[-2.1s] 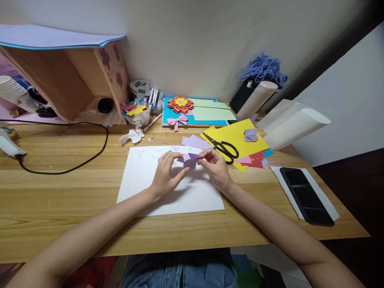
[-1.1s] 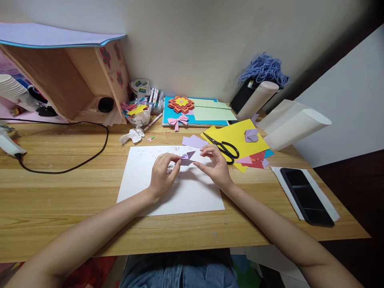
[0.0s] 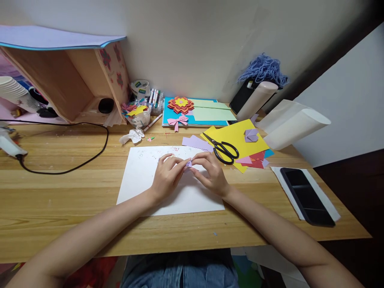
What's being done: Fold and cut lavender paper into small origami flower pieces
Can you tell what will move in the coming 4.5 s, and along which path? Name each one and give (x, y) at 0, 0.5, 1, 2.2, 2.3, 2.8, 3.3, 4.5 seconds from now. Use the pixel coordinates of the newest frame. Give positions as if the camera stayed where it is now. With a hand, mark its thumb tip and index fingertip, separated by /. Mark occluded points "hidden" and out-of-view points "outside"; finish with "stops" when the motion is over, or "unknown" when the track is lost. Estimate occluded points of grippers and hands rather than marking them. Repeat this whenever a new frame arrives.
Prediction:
folded lavender paper: (188, 164) (189, 164) (189, 166) (188, 175) (188, 175) (188, 167) (183, 168) (185, 163)
left hand: (184, 168)/(192, 160) (184, 168)/(192, 162) (186, 168)/(190, 166) (188, 167)/(186, 172) (186, 164)/(186, 172) (190, 170)/(186, 164) (182, 160)/(184, 161) (186, 164)/(183, 166)
right hand: (192, 169)/(190, 166) (193, 169)/(190, 166) (193, 168)/(192, 168) (188, 165)/(190, 167) (188, 165)/(191, 167) (193, 160)/(196, 164) (187, 171)/(191, 176) (191, 163)/(193, 163)

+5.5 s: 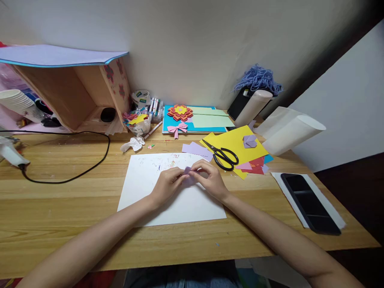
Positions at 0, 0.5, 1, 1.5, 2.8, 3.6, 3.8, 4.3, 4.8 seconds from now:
folded lavender paper: (188, 172) (186, 176) (187, 174) (183, 177) (186, 176) (188, 179) (188, 180) (188, 183) (188, 185)
left hand: (189, 176)/(185, 182) (189, 179)/(182, 185) (185, 170)/(179, 181) (182, 166)/(181, 176) (185, 171)/(186, 176) (186, 172)/(185, 178) (186, 172)/(186, 178) (187, 173)/(187, 181) (187, 173)/(186, 182)

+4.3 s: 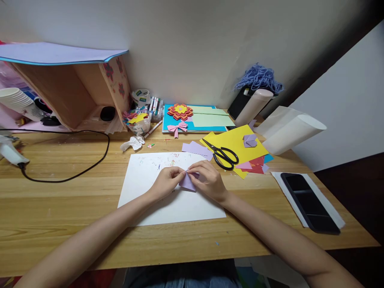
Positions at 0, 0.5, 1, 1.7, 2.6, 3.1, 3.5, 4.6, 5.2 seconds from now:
folded lavender paper: (188, 182) (187, 184) (186, 185) (188, 179) (188, 182) (186, 178) (186, 176) (189, 167) (189, 166)
left hand: (187, 173)/(187, 180) (187, 172)/(185, 181) (188, 172)/(183, 182) (186, 170)/(185, 176) (188, 173)/(187, 178) (185, 169)/(183, 175) (184, 167)/(183, 173) (187, 169)/(185, 177) (189, 172)/(190, 178)
right hand: (191, 174)/(187, 174) (191, 175)/(188, 176) (190, 176)/(187, 178) (189, 172)/(189, 168) (188, 175)/(192, 177) (190, 174)/(194, 176) (193, 171)/(196, 174) (196, 173)/(191, 173) (190, 175)/(190, 176)

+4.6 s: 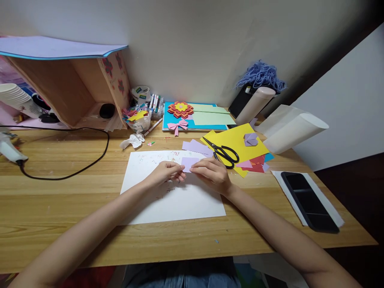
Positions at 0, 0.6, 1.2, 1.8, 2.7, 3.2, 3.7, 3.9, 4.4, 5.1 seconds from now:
right hand: (196, 171)/(191, 172) (190, 174)/(191, 174) (191, 172)/(192, 172) (192, 167)/(196, 166) (190, 170)/(194, 171) (189, 171)/(195, 172) (191, 170)/(198, 170) (190, 173)/(198, 169) (192, 170)/(197, 163) (193, 169)/(195, 164)

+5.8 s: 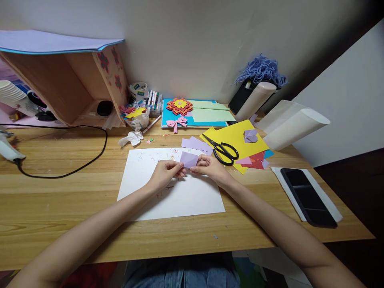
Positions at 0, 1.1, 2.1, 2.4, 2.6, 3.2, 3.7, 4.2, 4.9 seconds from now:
folded lavender paper: (189, 160) (191, 160) (190, 162) (191, 163) (191, 164) (184, 163) (183, 160) (187, 173) (187, 173)
left hand: (187, 163)/(187, 170) (188, 168)/(186, 170) (185, 166)/(184, 171) (188, 170)/(184, 173) (189, 170)/(184, 174) (189, 171)/(186, 176) (187, 168)/(184, 173) (185, 179)/(184, 181) (185, 167)/(185, 171)
right hand: (191, 169)/(193, 165) (191, 168)/(190, 161) (188, 172)/(187, 164) (187, 173)/(188, 167) (187, 173)/(188, 167) (188, 170)/(193, 166) (190, 165)/(192, 161) (190, 167)/(187, 158) (189, 165)/(188, 163)

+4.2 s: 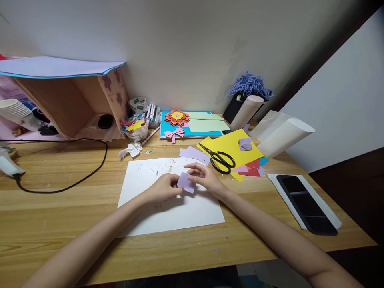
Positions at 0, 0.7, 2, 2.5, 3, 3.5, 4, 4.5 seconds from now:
folded lavender paper: (187, 183) (187, 184) (188, 186) (186, 190) (186, 192) (183, 191) (186, 189) (187, 191)
left hand: (184, 189)/(184, 191) (184, 177)/(184, 181) (185, 179)/(186, 184) (186, 181)/(185, 186) (186, 180)/(183, 187) (184, 180)/(182, 185) stops
right hand: (188, 177)/(186, 168) (188, 175)/(187, 173) (189, 177)/(189, 177) (189, 182)/(186, 182) (189, 184)/(183, 185) (188, 184)/(183, 183) (187, 182)/(187, 182) (186, 184)/(188, 184)

